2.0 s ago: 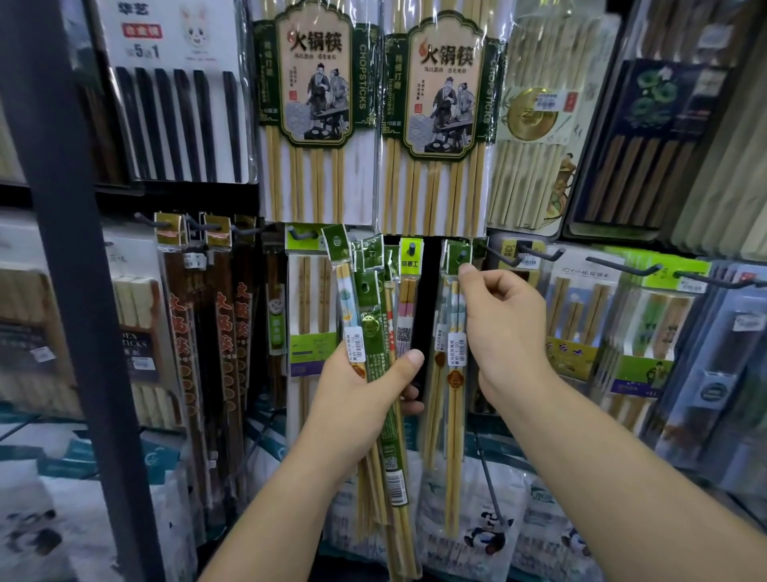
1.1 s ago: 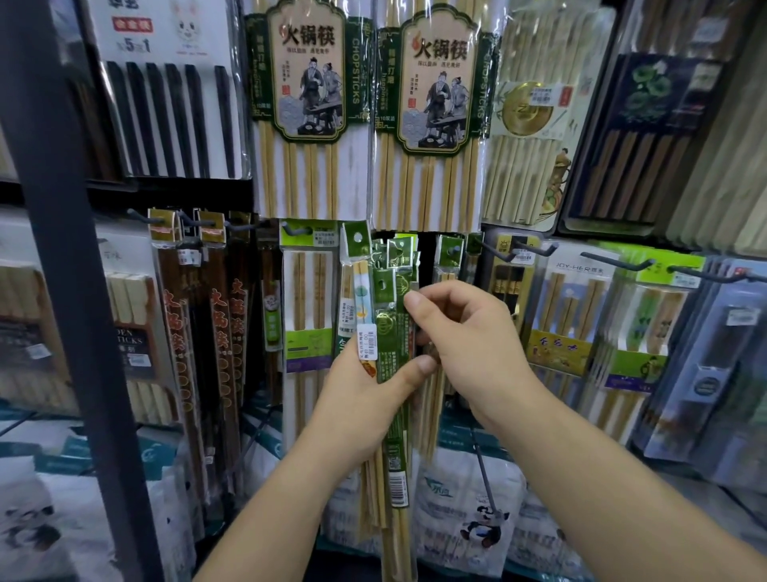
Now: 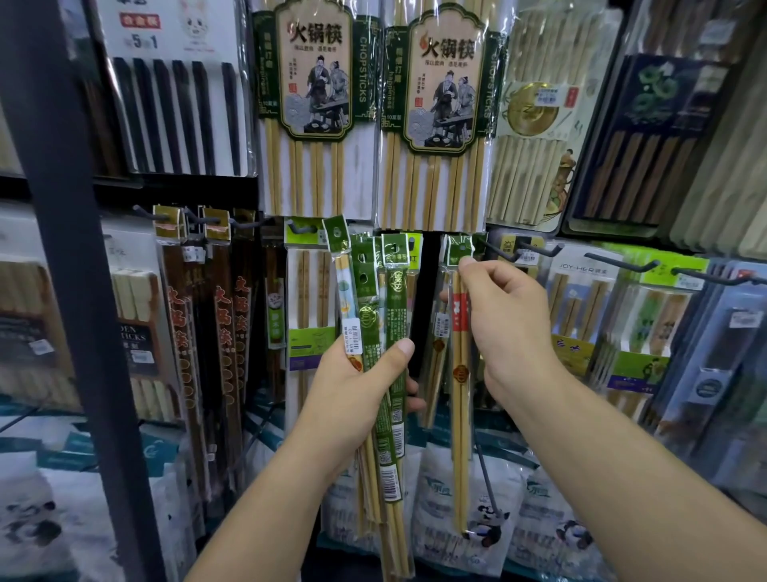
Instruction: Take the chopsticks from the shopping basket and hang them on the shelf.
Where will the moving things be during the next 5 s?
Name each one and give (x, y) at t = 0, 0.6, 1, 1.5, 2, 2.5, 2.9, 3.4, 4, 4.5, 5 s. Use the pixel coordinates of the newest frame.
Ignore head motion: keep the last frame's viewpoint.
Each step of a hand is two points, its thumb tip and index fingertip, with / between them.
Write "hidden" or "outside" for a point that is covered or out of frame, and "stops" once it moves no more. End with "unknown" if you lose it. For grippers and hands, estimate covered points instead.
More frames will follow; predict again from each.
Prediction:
red-banded chopstick pack: (461, 382) (443, 342) (439, 342) (439, 342) (439, 342) hidden hidden hidden hidden hidden hidden
green-backed chopstick pack: (397, 384) (402, 386) (417, 389) (450, 377) (453, 381) (440, 336) (440, 336) hidden hidden hidden hidden
blue-patterned chopstick pack: hidden hidden hidden hidden hidden (402, 380) (430, 366) (445, 366) (452, 375) (453, 375) (443, 344)
left hand: (406, 343)/(404, 341) (412, 347)/(407, 343) (425, 354)/(424, 333) (402, 348)/(401, 354) (408, 350)/(403, 356) (420, 359)/(416, 353) (400, 339)/(403, 358) (401, 346)/(399, 349) (405, 353)/(413, 349) (412, 352)/(416, 344) (411, 348)/(408, 351)
right hand: (466, 254)/(450, 284) (461, 259)/(462, 292) (417, 286)/(412, 308) (464, 255)/(453, 281) (465, 257)/(471, 303) (430, 282)/(432, 303) (447, 266)/(444, 289) (468, 246)/(477, 300) (468, 256)/(481, 305) (471, 254)/(472, 299) (469, 263)/(471, 299)

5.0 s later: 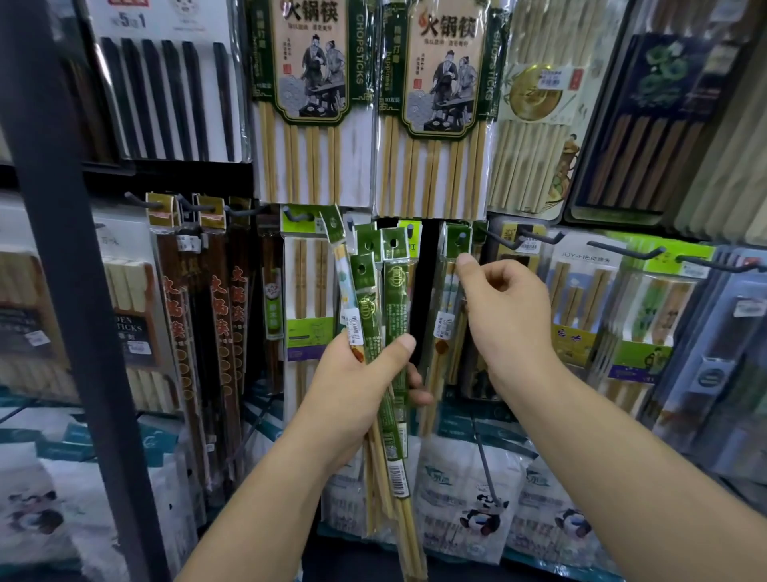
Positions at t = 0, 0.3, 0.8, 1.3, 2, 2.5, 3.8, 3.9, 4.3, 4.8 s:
green-backed chopstick pack: (397, 374) (411, 369) (446, 357) (454, 372) (454, 378) (453, 374) (434, 346) (434, 346) (434, 346) hidden
blue-patterned chopstick pack: hidden hidden hidden (364, 357) (381, 354) (382, 354) (467, 379) (467, 379) (451, 357) (445, 344)
green-backed chopstick pack: hidden hidden hidden hidden hidden hidden (388, 403) (391, 403) (395, 403) (413, 392)
left hand: (409, 337)/(407, 340) (422, 344)/(405, 343) (399, 331)/(389, 344) (386, 314)/(394, 354) (401, 323)/(407, 340) (403, 324)/(408, 340) (387, 328)/(396, 326) (394, 330)/(399, 327) (394, 329)/(403, 329) (407, 329)/(420, 320)
right hand: (469, 251)/(470, 288) (420, 280)/(416, 286) (456, 255)/(455, 275) (463, 247)/(468, 288) (467, 241)/(484, 289) (463, 242)/(480, 295) (470, 238)/(462, 269) (467, 236)/(459, 268) (465, 244)/(461, 279) (444, 264)/(435, 288)

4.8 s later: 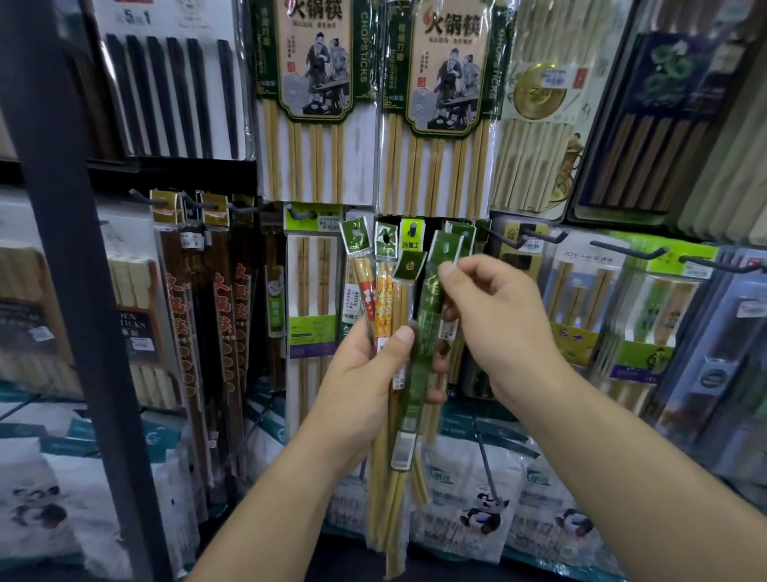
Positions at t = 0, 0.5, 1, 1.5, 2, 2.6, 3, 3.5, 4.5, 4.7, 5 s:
bundle of green-topped chopstick packs: (387, 384) (384, 382) (387, 385) (383, 377) (380, 366) (397, 369) (403, 370) hidden hidden hidden hidden
green-backed chopstick pack: (416, 390) (450, 374) (449, 333) (442, 343) hidden hidden hidden hidden hidden hidden hidden
plain brown chopstick pack: hidden (391, 402) (398, 408) (410, 397) (444, 358) (441, 354) (441, 354) hidden hidden hidden hidden
orange-patterned chopstick pack: (381, 372) (374, 372) (378, 373) (382, 373) (380, 366) (409, 378) (423, 370) (443, 368) hidden hidden hidden
red-banded chopstick pack: hidden hidden hidden hidden hidden (396, 369) (402, 369) (387, 362) (445, 363) (444, 364) (445, 344)
left hand: (410, 328)/(423, 318) (397, 325)/(409, 322) (410, 329)/(416, 321) (415, 327)/(419, 325) (407, 323)/(405, 352) (420, 334)/(433, 338) (428, 330)/(444, 334) (401, 320)/(426, 337) (445, 344)/(451, 315) (441, 346)/(447, 324) (435, 324)/(432, 300)
right hand: (447, 262)/(438, 286) (471, 245)/(469, 283) (468, 249)/(472, 280) (441, 260)/(431, 279) (475, 241)/(466, 272) (446, 265)/(434, 288) (457, 253)/(444, 278) (473, 236)/(467, 280) (473, 237)/(460, 275) (474, 241)/(460, 281) (474, 261)/(464, 294)

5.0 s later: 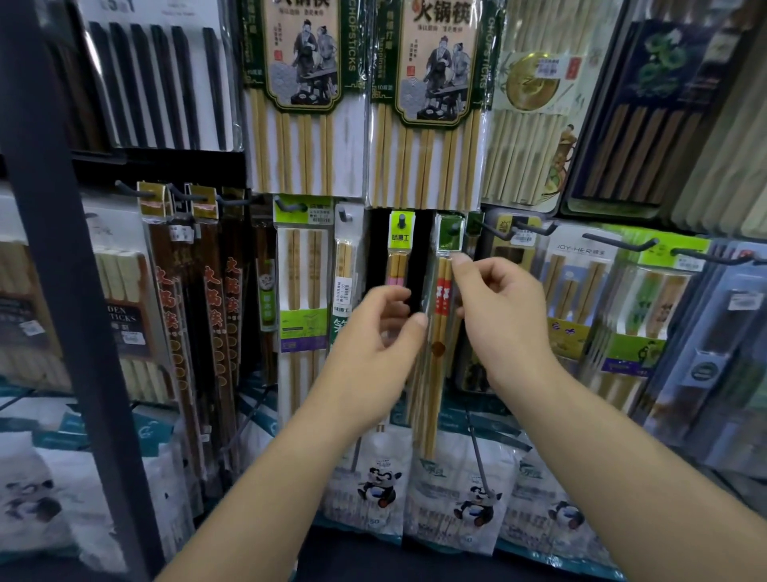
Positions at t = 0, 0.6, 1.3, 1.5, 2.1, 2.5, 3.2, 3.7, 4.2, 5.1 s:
red-banded chopstick pack: (437, 338) (429, 324) (429, 305) (431, 305) (419, 363) hidden hidden hidden hidden hidden
left hand: (423, 317)/(420, 292) (436, 269)/(420, 265) (436, 273)/(417, 274) (454, 337)/(414, 313) outside outside outside outside outside outside
right hand: (462, 253)/(453, 286) (446, 310)/(443, 283) (436, 301)/(436, 282) (450, 349)/(448, 323) outside outside outside outside outside outside

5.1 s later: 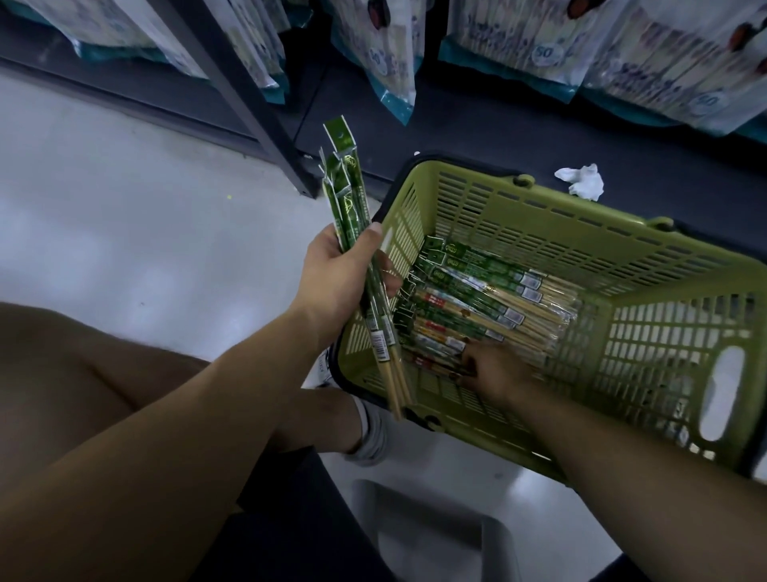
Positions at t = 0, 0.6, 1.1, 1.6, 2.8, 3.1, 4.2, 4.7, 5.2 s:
bundle of green-topped chopstick packs: (369, 282) (370, 283) (393, 293) (369, 275) (367, 273) (396, 270) hidden hidden hidden
left hand: (376, 226)/(368, 239) (374, 228)/(369, 235) (407, 228)/(398, 243) (379, 209)/(373, 222) (384, 214)/(373, 221) (423, 208)/(407, 215) unknown
right hand: (458, 382)/(465, 366) (469, 383)/(465, 364) (469, 282)/(467, 277) (422, 278)/(405, 260) (462, 362)/(464, 361) (475, 298)/(487, 304) unknown

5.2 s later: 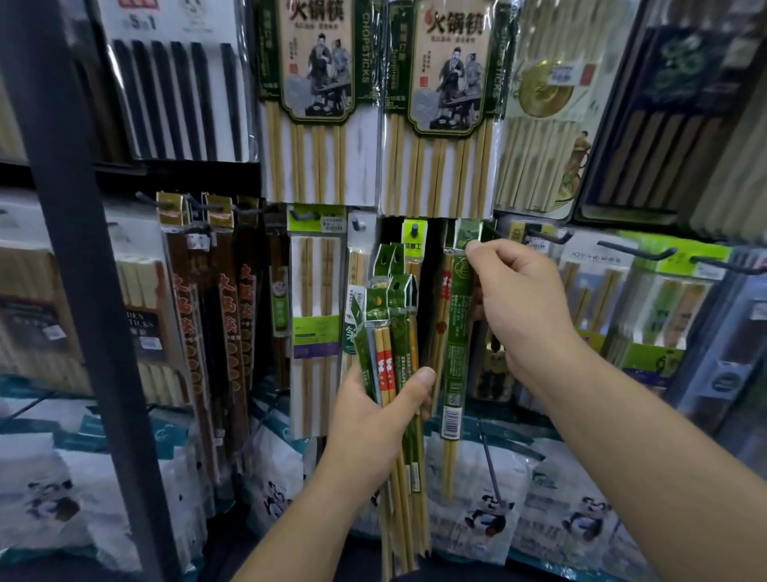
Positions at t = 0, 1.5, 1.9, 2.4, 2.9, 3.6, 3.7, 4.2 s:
bundle of green-topped chopstick packs: (398, 414) (387, 411) (388, 412) (391, 415) (399, 425) (380, 423) stops
green-backed chopstick pack: (455, 360) (441, 333) (441, 333) (441, 333) hidden hidden hidden hidden
orange-patterned chopstick pack: hidden (446, 360) (459, 359) (424, 328) (424, 328) hidden hidden hidden
green-backed chopstick pack: hidden hidden hidden hidden (423, 395) (440, 358) (443, 358) (445, 337)
left hand: (427, 372)/(412, 368) (427, 373)/(403, 364) (427, 380)/(409, 372) (438, 380)/(413, 363) (457, 393)/(433, 360) (408, 362)/(417, 372) (413, 366)/(415, 380) (427, 378)/(422, 389)
right hand: (472, 241)/(463, 273) (471, 235)/(465, 275) (473, 246)/(473, 289) (455, 281)/(466, 298) (435, 279)/(425, 298) (475, 235)/(472, 273) (477, 233)/(476, 275) (462, 273)/(468, 289)

